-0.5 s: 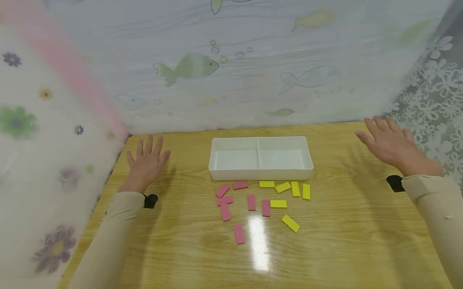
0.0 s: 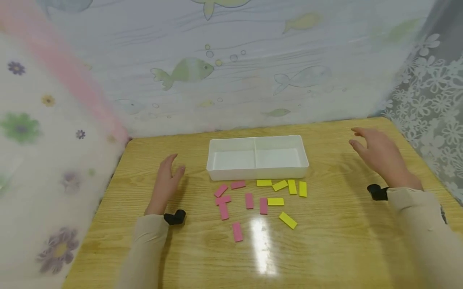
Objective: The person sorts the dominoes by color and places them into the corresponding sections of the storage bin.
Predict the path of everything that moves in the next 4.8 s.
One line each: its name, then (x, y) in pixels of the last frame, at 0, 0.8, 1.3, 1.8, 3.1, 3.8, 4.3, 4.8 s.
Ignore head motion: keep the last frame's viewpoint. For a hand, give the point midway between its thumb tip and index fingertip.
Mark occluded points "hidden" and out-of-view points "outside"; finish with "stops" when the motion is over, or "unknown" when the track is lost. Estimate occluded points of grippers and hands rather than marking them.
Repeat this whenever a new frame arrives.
yellow domino: (303, 189) (303, 189) (303, 189) (301, 192) (308, 177) (307, 156) (303, 158) (302, 158)
left hand: (179, 159) (201, 162) (204, 164) (207, 164) stops
right hand: (348, 135) (307, 177) (302, 184) (298, 191) (305, 177) (302, 155) (303, 153) (298, 159)

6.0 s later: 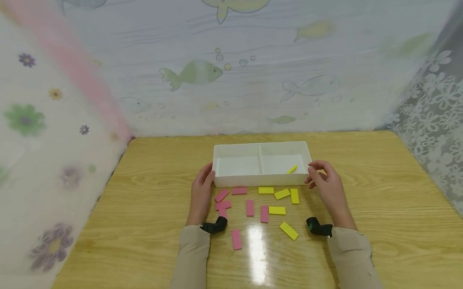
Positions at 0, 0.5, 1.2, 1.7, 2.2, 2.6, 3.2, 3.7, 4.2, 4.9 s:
yellow domino: (294, 196) (294, 196) (294, 196) (294, 196) (294, 196) (295, 198) (296, 197) (294, 201) (296, 198) (299, 186)
right hand: (307, 166) (296, 177) (293, 184) (293, 190) (291, 194) (290, 198) (291, 198) (291, 196) (291, 193) (296, 182)

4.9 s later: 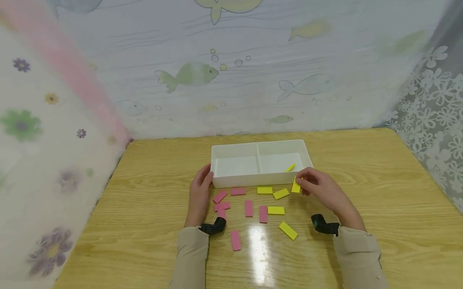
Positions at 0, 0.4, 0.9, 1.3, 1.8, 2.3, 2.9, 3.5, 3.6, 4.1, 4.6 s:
yellow domino: (297, 185) (299, 179) (299, 171) (301, 164) (300, 165) (296, 169) stops
right hand: (294, 181) (299, 173) (303, 168) (302, 166) (301, 167) (299, 167) (299, 168) (300, 167) (301, 167) (293, 174) (287, 181)

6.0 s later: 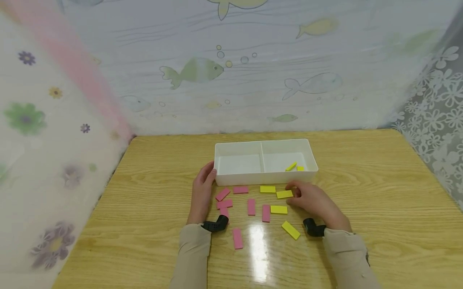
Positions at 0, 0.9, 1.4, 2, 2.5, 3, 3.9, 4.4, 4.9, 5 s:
yellow domino: (284, 194) (283, 194) (282, 194) (283, 190) (286, 180) (290, 175) (296, 164) (297, 163) stops
right hand: (285, 196) (284, 197) (282, 194) (284, 188) (288, 180) (291, 174) (298, 167) stops

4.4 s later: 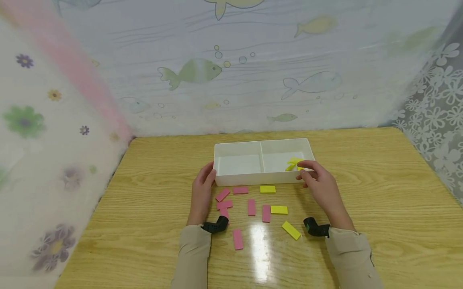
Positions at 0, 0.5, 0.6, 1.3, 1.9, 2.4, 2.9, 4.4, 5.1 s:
right hand: (297, 167) (298, 167) (298, 167) (301, 166) (294, 173) (283, 186) (276, 196) (278, 209) (278, 206)

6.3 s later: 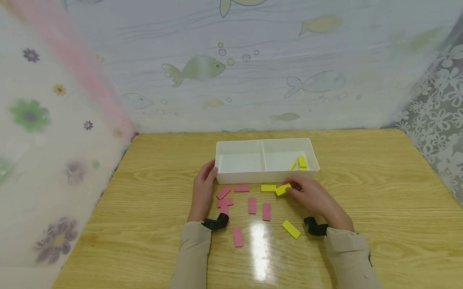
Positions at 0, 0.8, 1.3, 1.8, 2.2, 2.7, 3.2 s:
yellow domino: (283, 189) (288, 179) (296, 169) (299, 163) (298, 162) (285, 154) (285, 154)
right hand: (282, 188) (291, 175) (300, 167) stops

